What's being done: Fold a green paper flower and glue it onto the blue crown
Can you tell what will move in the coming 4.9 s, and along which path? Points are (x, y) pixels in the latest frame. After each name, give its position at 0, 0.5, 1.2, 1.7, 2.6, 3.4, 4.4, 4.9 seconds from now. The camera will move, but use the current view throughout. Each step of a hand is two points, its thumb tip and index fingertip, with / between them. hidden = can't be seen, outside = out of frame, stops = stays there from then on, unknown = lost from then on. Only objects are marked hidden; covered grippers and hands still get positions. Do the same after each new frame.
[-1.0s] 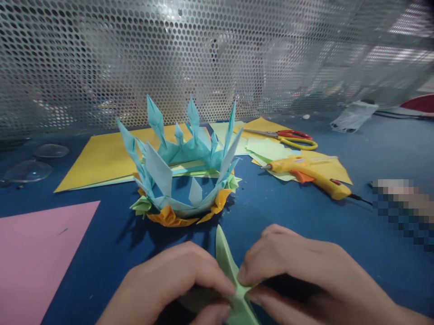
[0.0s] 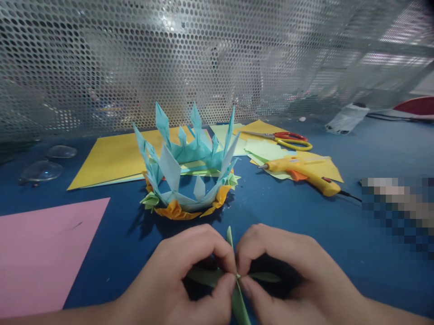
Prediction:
light green folded paper: (237, 280) (241, 289) (239, 298) (234, 277) (227, 263) (231, 261) (225, 283) (230, 290)
left hand: (217, 275)/(230, 291) (226, 273)/(235, 289) (224, 282)/(234, 305) (219, 279)/(232, 284) (244, 297)/(246, 269) (219, 260)/(253, 268) (210, 278)/(248, 299) (218, 285)/(249, 312)
right hand: (247, 272)/(247, 287) (248, 269)/(247, 282) (249, 280)/(250, 299) (247, 281)/(241, 287) (241, 260)/(252, 277) (232, 267)/(249, 277) (235, 292)/(236, 295) (242, 291)/(248, 318)

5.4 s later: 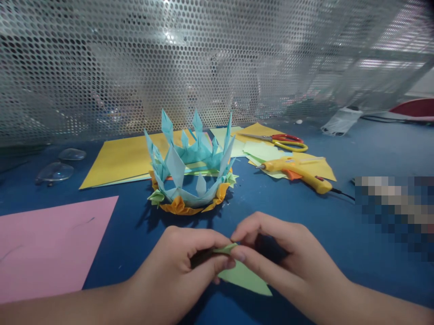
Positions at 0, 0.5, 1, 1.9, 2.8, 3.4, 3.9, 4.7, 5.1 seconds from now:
light green folded paper: (239, 271) (236, 254) (238, 240) (226, 228) (225, 234) (224, 248) (224, 245) (227, 253) (232, 230)
left hand: (233, 256)/(239, 272) (231, 237)/(229, 272) (229, 234)/(242, 239) (224, 223)/(223, 239) (225, 228)/(221, 251) (245, 272)/(225, 272) (236, 252)/(228, 273) (231, 271)/(226, 287) (231, 244)/(219, 249)
right hand: (233, 248)/(236, 255) (233, 236)/(238, 240) (236, 227)/(260, 242) (248, 240)/(236, 228) (250, 245)/(236, 256) (235, 252)/(251, 257) (230, 245)/(243, 238) (236, 240)/(250, 257) (240, 230)/(254, 222)

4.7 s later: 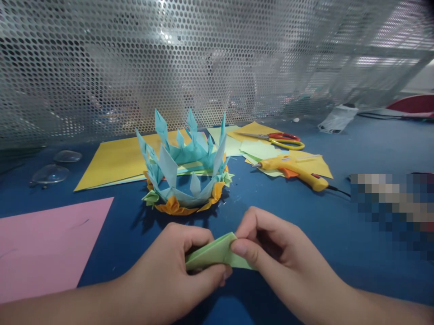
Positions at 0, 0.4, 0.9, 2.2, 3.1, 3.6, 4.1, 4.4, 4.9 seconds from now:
light green folded paper: (220, 253) (225, 229) (227, 233) (230, 249) (231, 254) (227, 239) (220, 243) stops
left hand: (224, 271)/(219, 288) (224, 244)/(212, 249) (230, 248)/(212, 262) (223, 244)/(206, 269) (225, 251)/(206, 277) (221, 233)/(208, 254) (226, 245)/(206, 257) (226, 251)/(205, 262) (223, 249)/(203, 264)
right hand: (229, 240)/(242, 257) (233, 230)/(246, 221) (231, 248)/(232, 247) (240, 249)/(249, 256) (225, 254)/(237, 242) (235, 243)/(229, 237) (232, 252)/(228, 249) (230, 246)/(227, 249) (225, 260)/(229, 254)

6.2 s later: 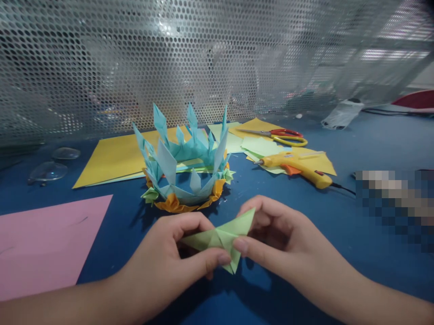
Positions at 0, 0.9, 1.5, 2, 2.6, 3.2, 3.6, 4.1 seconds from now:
light green folded paper: (225, 238) (233, 243) (221, 238) (233, 249) (223, 246) (221, 253) (224, 247) (222, 240)
left hand: (233, 259)/(217, 261) (231, 256)/(224, 243) (226, 247)/(223, 226) (226, 242)/(220, 238) (238, 232)/(234, 232) (234, 266)/(236, 254) (230, 250)/(227, 247) (224, 240)/(217, 250)
right hand: (224, 254)/(239, 235) (242, 243)/(243, 254) (232, 246)/(224, 254) (247, 233)/(234, 244) (234, 248)/(233, 255) (234, 246)/(234, 252) (223, 251)/(227, 239) (231, 236)/(229, 241)

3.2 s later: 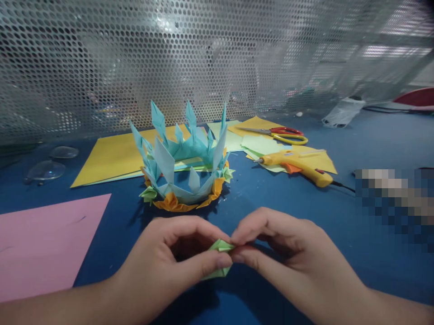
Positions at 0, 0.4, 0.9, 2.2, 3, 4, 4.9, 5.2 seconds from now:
light green folded paper: (220, 253) (223, 247) (221, 240) (241, 255) (242, 252) (235, 244) (225, 261) (224, 263)
left hand: (232, 267)/(234, 254) (229, 250)/(225, 247) (223, 239)/(215, 250) (225, 253)/(228, 259) (235, 248)/(232, 253) (236, 233)/(238, 256) (229, 240)/(220, 257) (224, 240)/(223, 264)
right hand: (233, 245)/(233, 252) (221, 251)/(226, 239) (230, 236)/(228, 241) (233, 234)/(222, 250) (229, 235)/(216, 227) (255, 232)/(242, 247) (242, 265)/(227, 275) (218, 262)/(227, 261)

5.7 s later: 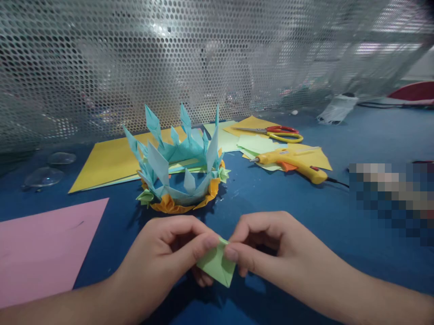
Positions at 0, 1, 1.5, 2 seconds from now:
left hand: (219, 235)/(223, 255) (230, 251)/(229, 250) (223, 238)/(225, 261) (221, 244)/(224, 254)
right hand: (216, 255)/(233, 265) (221, 244)/(242, 266) (221, 242)/(244, 267) (219, 251)/(245, 272)

